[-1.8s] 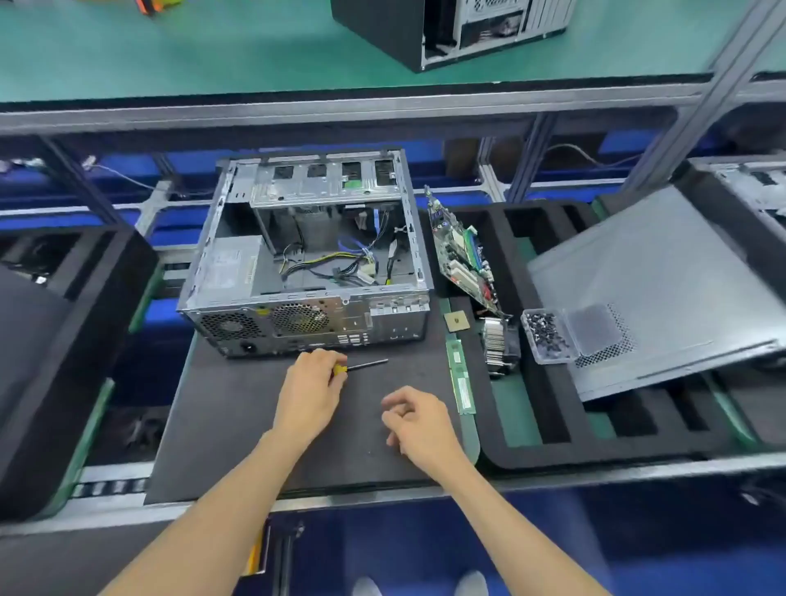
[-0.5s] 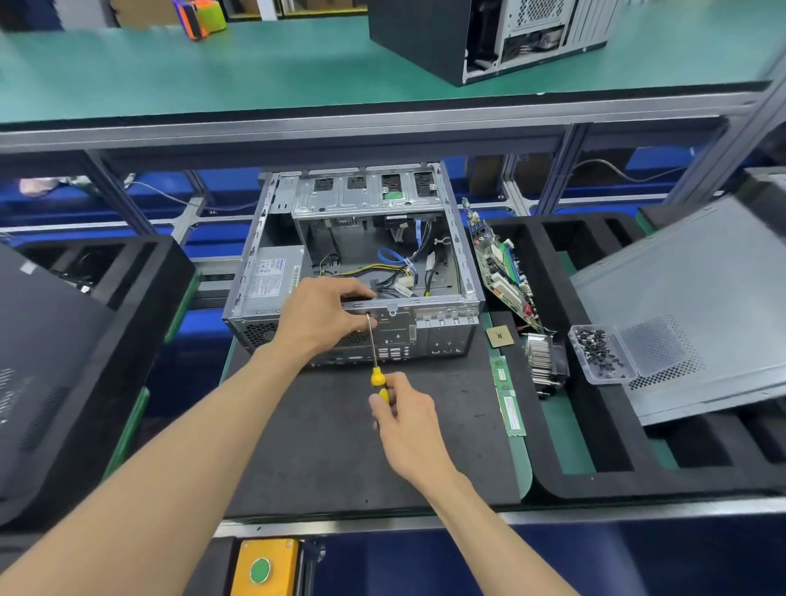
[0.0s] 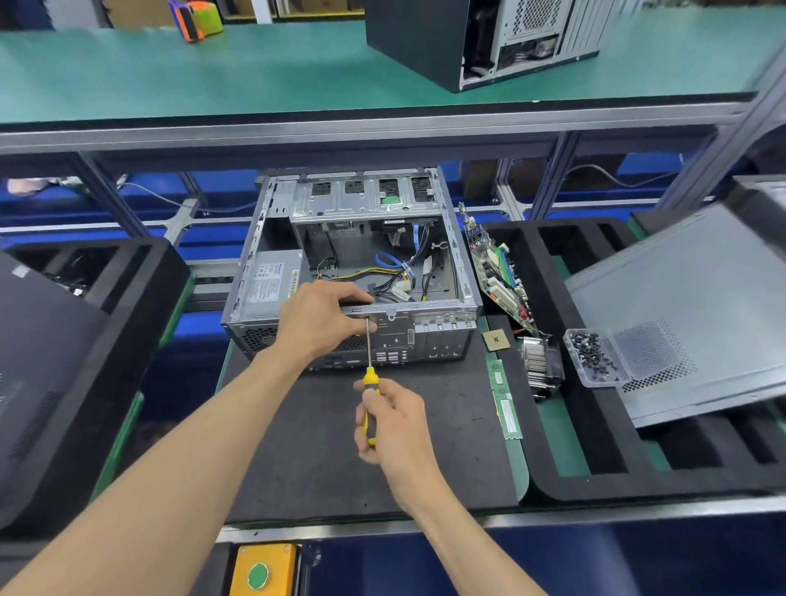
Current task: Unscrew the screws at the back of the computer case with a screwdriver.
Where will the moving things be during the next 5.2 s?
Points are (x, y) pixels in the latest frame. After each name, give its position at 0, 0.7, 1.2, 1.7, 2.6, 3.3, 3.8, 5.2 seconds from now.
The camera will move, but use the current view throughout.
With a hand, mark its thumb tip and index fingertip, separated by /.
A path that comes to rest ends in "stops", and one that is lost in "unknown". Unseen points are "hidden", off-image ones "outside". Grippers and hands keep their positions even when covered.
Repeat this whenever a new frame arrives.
yellow-handled screwdriver: (371, 379) (380, 361) (374, 368) (371, 372) (367, 373) (367, 373) (369, 374) (374, 376)
right hand: (371, 394)/(352, 391) (377, 369)/(381, 355) (366, 371)/(356, 383) (373, 375)/(354, 391) (373, 376)/(343, 390) (354, 375)/(351, 393) (348, 377)/(350, 390) (354, 382)/(362, 390)

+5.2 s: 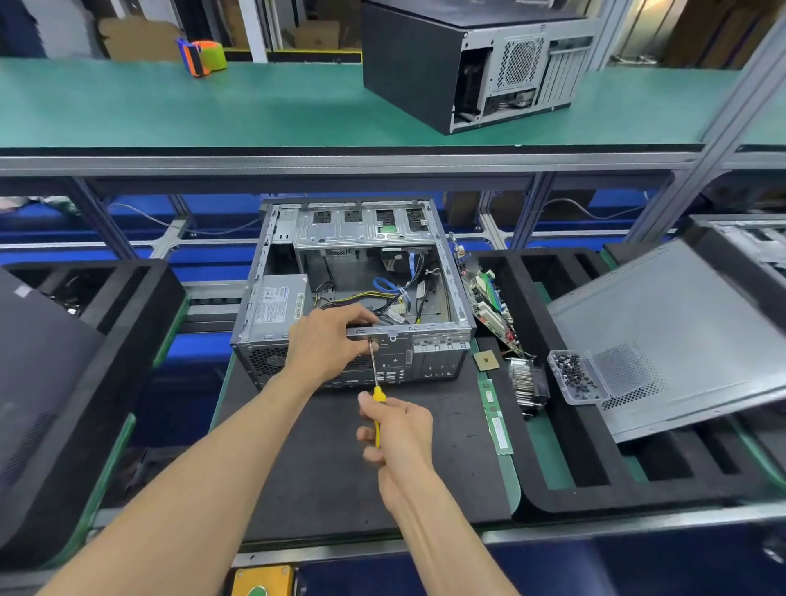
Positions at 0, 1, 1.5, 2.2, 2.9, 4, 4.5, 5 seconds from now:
yellow-handled screwdriver: (378, 393) (381, 396) (375, 395) (336, 393) (317, 393) (309, 390) stops
small dark screw: hidden (374, 347) (333, 375) hidden hidden hidden hidden hidden
left hand: (377, 340)/(373, 317) (373, 343)/(377, 341) (309, 391)/(330, 377) (306, 363)/(296, 329) (324, 350)/(320, 323) stops
right hand: (360, 398)/(367, 406) (376, 392)/(369, 399) (375, 399)/(364, 401) (336, 398)/(324, 402) (323, 400)/(302, 402) (309, 385)/(286, 397) (306, 393)/(287, 409) (294, 398)/(287, 413)

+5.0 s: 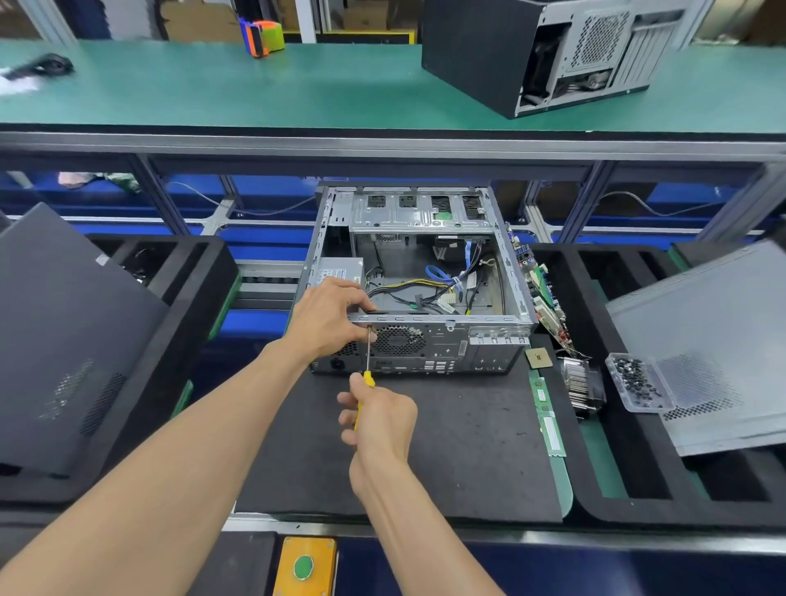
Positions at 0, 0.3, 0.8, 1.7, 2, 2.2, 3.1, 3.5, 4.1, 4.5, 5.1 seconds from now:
left hand: (378, 337)/(374, 310) (377, 338)/(375, 309) (377, 338)/(372, 313) (377, 337)/(372, 311) (377, 338)/(373, 311) (378, 338)/(374, 311) (374, 337)/(373, 312) (370, 334)/(373, 309) (374, 336)/(378, 329) stops
right hand: (352, 379)/(346, 394) (368, 381)/(351, 396) (369, 382)/(352, 398) (362, 375)/(343, 393) (364, 371)/(329, 383) (356, 378)/(349, 395) (360, 379)/(348, 396) (367, 376)/(353, 393) (361, 374)/(361, 394) (368, 375)/(369, 388) (360, 381)/(376, 388)

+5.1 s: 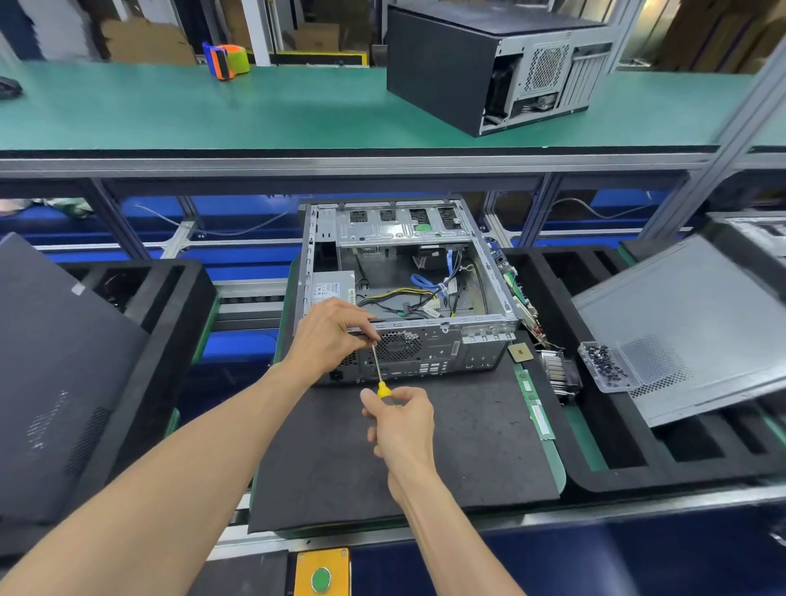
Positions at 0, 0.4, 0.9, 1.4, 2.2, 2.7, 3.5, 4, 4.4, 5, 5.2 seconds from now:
yellow-handled screwdriver: (382, 388) (387, 388) (411, 399) (402, 400) (386, 401) (375, 407) (380, 407) (377, 409) (376, 408) (376, 414) (381, 407)
small dark screw: (372, 343) (372, 344) (372, 388) (365, 421) (363, 422) (363, 422) (363, 422) hidden hidden hidden hidden
left hand: (376, 343)/(378, 338) (375, 345)/(376, 339) (359, 392)/(362, 404) (369, 421)/(365, 409) (419, 339)/(375, 331) stops
right hand: (369, 386)/(383, 391) (375, 388)/(388, 388) (403, 400)/(407, 401) (396, 403)/(399, 403) (384, 403)/(380, 405) (379, 405)/(363, 409) (373, 407)/(377, 396) (365, 407)/(363, 413) (367, 407)/(365, 415) (379, 406)/(354, 424) (374, 408)/(368, 415)

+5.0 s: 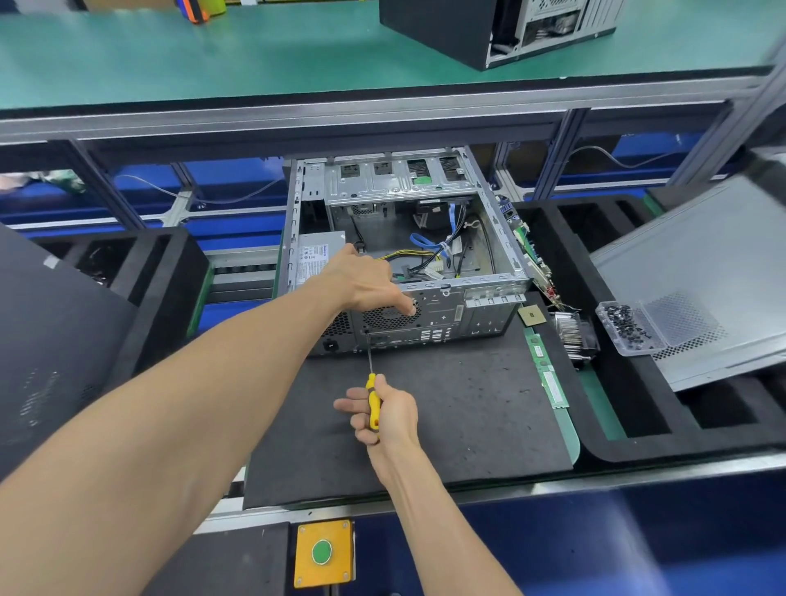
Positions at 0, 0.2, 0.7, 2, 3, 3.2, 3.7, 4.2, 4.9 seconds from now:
yellow-handled screwdriver: (372, 386) (378, 379) (377, 381) (372, 377) (375, 384) (376, 385) (378, 381) (387, 386) (435, 380)
left hand: (417, 302)/(372, 296) (416, 303)/(372, 296) (416, 303)/(373, 297) (416, 303)/(373, 296) (416, 302)/(372, 295) (416, 303)/(372, 295) (417, 303)/(372, 295) (417, 303)/(372, 296) (407, 335)/(434, 314)
right hand: (376, 377)/(349, 397) (370, 380)/(364, 387) (366, 381)/(362, 391) (369, 379)/(360, 396) (359, 383)/(363, 396) (386, 376)/(364, 398) (372, 381)/(372, 392) (379, 385)/(382, 389) (436, 383)/(430, 399)

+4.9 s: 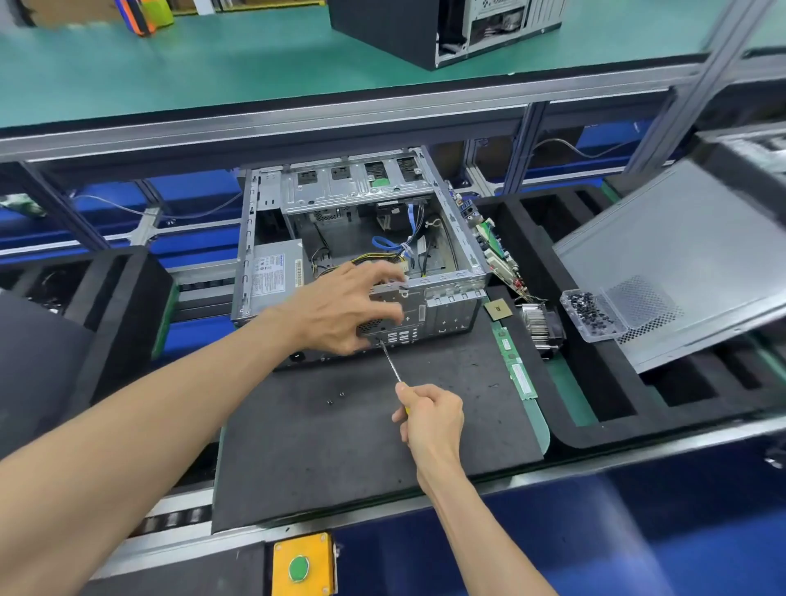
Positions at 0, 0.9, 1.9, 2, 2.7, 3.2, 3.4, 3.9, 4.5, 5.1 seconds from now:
yellow-handled screwdriver: (400, 382) (400, 369) (394, 366) (399, 371) (390, 379) (395, 374) (392, 378) stops
left hand: (369, 339)/(394, 316) (361, 326)/(368, 299) (366, 322)/(363, 311) stops
right hand: (402, 385)/(396, 402) (402, 372)/(393, 391) (399, 374)/(383, 383) (395, 372)/(386, 374) (394, 375)/(376, 394) (389, 377)/(382, 395) (392, 371)/(378, 395) (390, 373)/(362, 396) (384, 381)/(381, 391) (392, 370)/(378, 398)

